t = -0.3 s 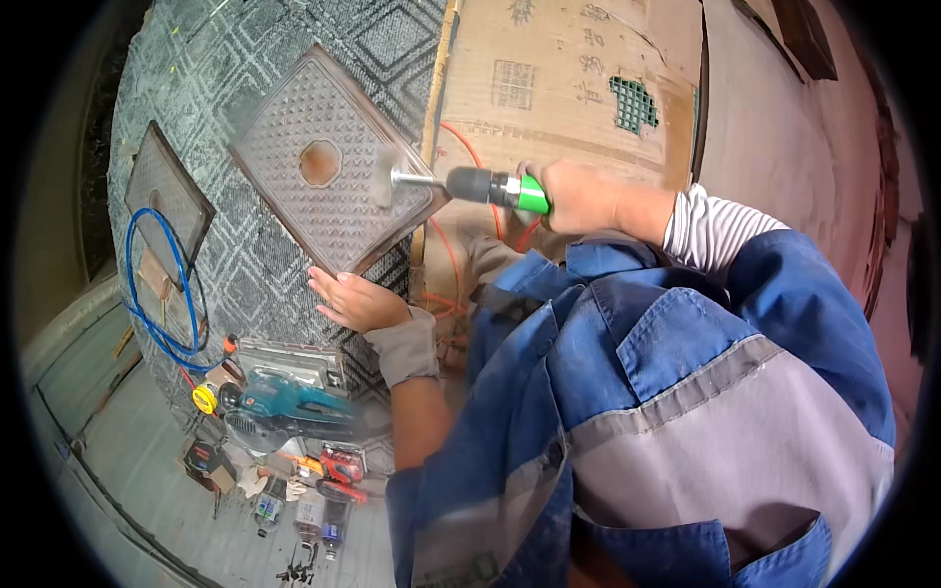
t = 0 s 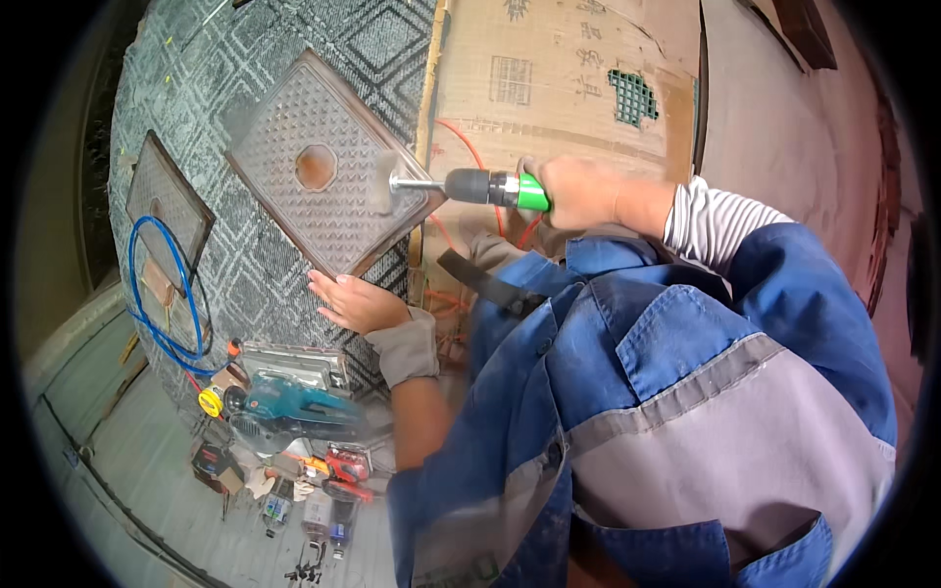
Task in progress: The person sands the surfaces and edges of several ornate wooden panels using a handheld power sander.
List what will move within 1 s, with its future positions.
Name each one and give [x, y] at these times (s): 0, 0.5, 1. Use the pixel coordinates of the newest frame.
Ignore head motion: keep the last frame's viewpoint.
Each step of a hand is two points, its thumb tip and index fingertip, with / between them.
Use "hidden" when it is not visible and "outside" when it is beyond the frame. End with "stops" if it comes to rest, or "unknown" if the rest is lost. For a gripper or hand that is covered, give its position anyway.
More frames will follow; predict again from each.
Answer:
green and black rotary sander with abrasive wheel: [481, 187] [500, 189] [445, 138]
right hand: [552, 220]/[542, 202] [570, 200]/[557, 184] [524, 145]/[508, 127]

